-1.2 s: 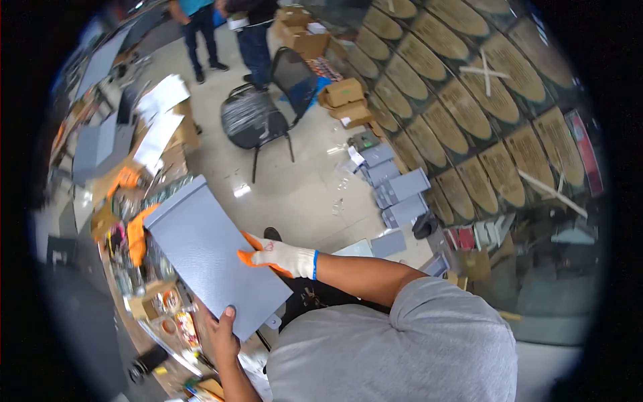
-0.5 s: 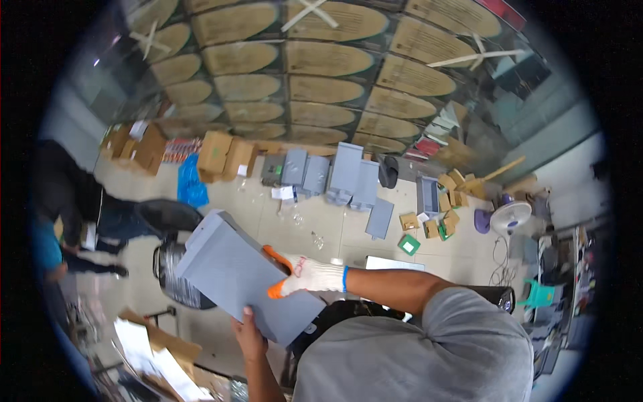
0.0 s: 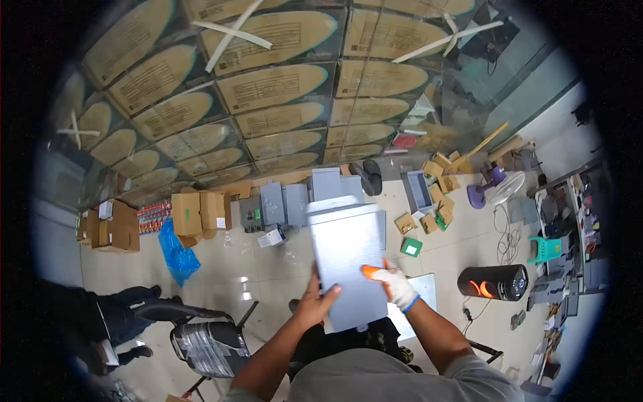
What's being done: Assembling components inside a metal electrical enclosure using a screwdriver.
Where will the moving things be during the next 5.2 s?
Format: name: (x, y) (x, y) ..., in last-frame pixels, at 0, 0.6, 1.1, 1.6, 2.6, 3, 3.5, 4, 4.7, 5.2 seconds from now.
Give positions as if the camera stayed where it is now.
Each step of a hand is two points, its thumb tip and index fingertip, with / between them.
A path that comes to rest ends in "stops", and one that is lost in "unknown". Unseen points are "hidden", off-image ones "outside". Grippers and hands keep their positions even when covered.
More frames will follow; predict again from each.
closed gray metal enclosure: (349, 264) (379, 267) (351, 247) (326, 223) stops
flat gray metal cover: (383, 229) (383, 229) (383, 229) (383, 229) (402, 252) (342, 260) (151, 312) (155, 282) hidden hidden
open gray metal enclosure box: (418, 191) (418, 191) (418, 191) (418, 191) (418, 191) (418, 191) (418, 191) (449, 201) outside outside
left hand: (339, 287)/(323, 265) (298, 311)/(275, 296) (281, 312)/(255, 285) (242, 293)/(233, 251) (258, 307)/(245, 274) (262, 301)/(261, 300) (135, 350)/(143, 337) (104, 286)/(110, 270) (234, 211)/(246, 206) (302, 166)/(312, 159)
right hand: (369, 273)/(369, 254) (391, 284)/(389, 272) (352, 275)/(359, 267) (340, 305)/(353, 308) (350, 312)/(348, 317) (319, 308)/(312, 306) (372, 265)/(388, 259) (381, 255)/(380, 252) (394, 391)/(393, 390) (436, 378)/(421, 381)

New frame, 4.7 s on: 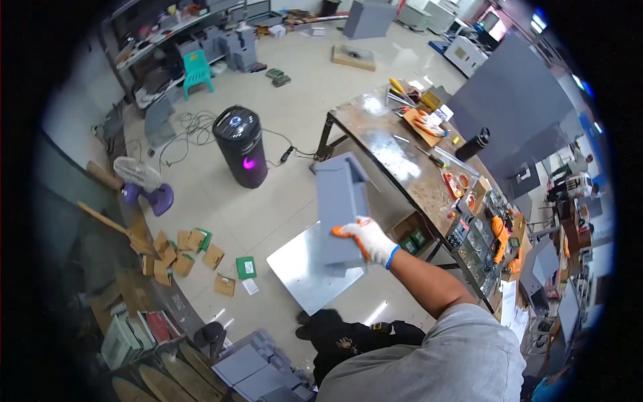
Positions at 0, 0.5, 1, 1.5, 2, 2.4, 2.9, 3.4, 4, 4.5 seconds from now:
flat gray metal cover: hidden hidden (267, 201) (321, 137) (359, 111) stops
open gray metal enclosure box: (342, 213) (365, 179) (374, 179) stops
left hand: outside (223, 390)/(213, 385) (196, 261)/(189, 266) (243, 195)/(234, 200) (245, 250)/(246, 250) (207, 243)/(211, 244) (174, 284)/(177, 277) (232, 271)/(238, 261) (333, 277)/(323, 257) (314, 289)/(301, 277)
right hand: (338, 229)/(339, 227) (315, 176)/(327, 185) (364, 298)/(365, 304) (352, 352)/(357, 351) (290, 333)/(289, 320) (265, 321)/(264, 322) (281, 331)/(287, 325) (352, 297)/(344, 291) (403, 248)/(402, 244) (406, 271)/(398, 263)

